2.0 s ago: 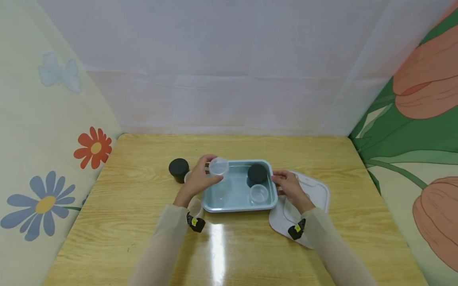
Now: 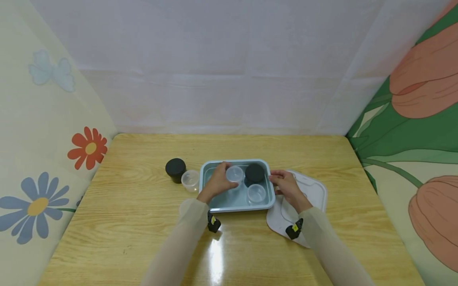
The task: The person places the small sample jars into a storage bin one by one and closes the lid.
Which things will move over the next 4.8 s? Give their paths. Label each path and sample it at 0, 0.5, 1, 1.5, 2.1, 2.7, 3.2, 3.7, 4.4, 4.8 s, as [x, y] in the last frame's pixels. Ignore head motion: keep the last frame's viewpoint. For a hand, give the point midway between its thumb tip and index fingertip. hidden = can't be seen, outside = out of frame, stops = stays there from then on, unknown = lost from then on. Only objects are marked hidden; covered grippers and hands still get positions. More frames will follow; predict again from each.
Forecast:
left hand: [228, 176] [228, 176] [228, 176] [226, 176] [221, 173] [204, 169] [191, 172] [182, 181] [181, 196] [185, 203]

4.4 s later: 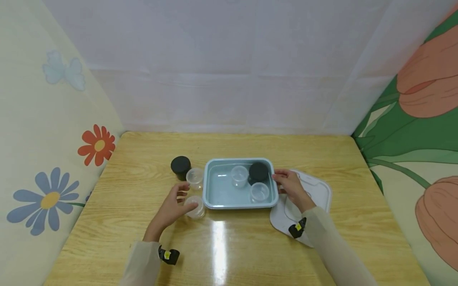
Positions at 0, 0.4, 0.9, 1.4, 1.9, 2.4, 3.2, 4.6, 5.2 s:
small clear plastic jar: [195, 207] [195, 207] [194, 207] [194, 207] [194, 206] [190, 202] [184, 190] [210, 177] [225, 181]
left hand: [186, 193] [189, 200] [190, 203] [190, 205] [190, 203] [186, 200] [181, 188] [207, 176] [221, 180]

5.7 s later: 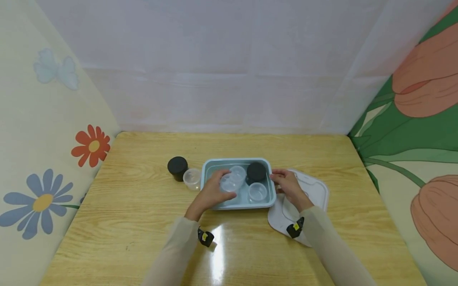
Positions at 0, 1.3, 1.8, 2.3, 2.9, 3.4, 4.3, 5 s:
small clear plastic jar: [230, 184] [239, 190] stops
left hand: [225, 183] [235, 190] [235, 190] [234, 189] [233, 189] [230, 189] [218, 178] [194, 175]

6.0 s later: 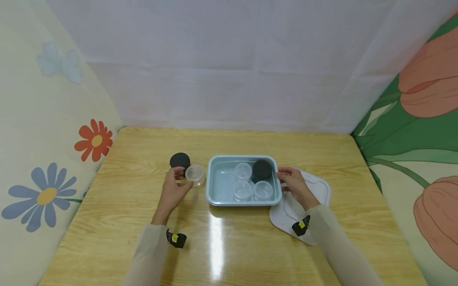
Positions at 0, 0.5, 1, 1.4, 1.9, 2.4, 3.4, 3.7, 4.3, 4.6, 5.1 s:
small black jar: [180, 163] [180, 163] [180, 163] [180, 163] [180, 164] [180, 164] [175, 159] [177, 156] [187, 152] [196, 152] [207, 153]
left hand: [181, 175] [170, 171] [167, 164] [169, 160] unknown

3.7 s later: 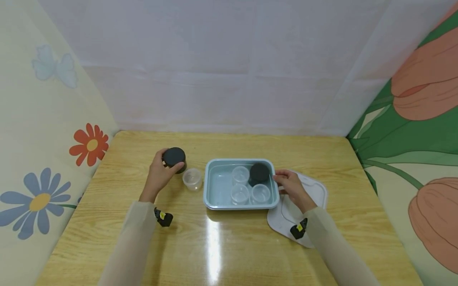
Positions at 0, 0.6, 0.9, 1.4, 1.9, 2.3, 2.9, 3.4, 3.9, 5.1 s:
small black jar: [175, 160] [185, 156] [193, 155] [204, 156] [213, 160] [215, 164] [216, 169] [221, 175] stops
left hand: [168, 155] [178, 151] [186, 151] [198, 153] [207, 156] [209, 161] [209, 166] [210, 168] [210, 169] [190, 168]

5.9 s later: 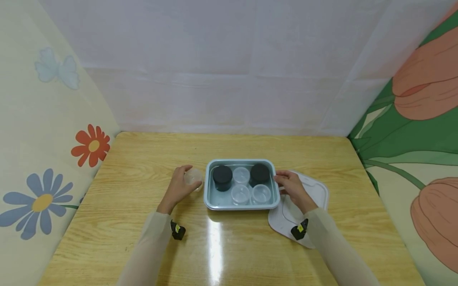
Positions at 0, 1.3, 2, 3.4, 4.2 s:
small clear plastic jar: [193, 179] [190, 174] [194, 167] [218, 179] [220, 186]
left hand: [188, 174] [185, 171] [190, 164] [214, 176] [216, 184]

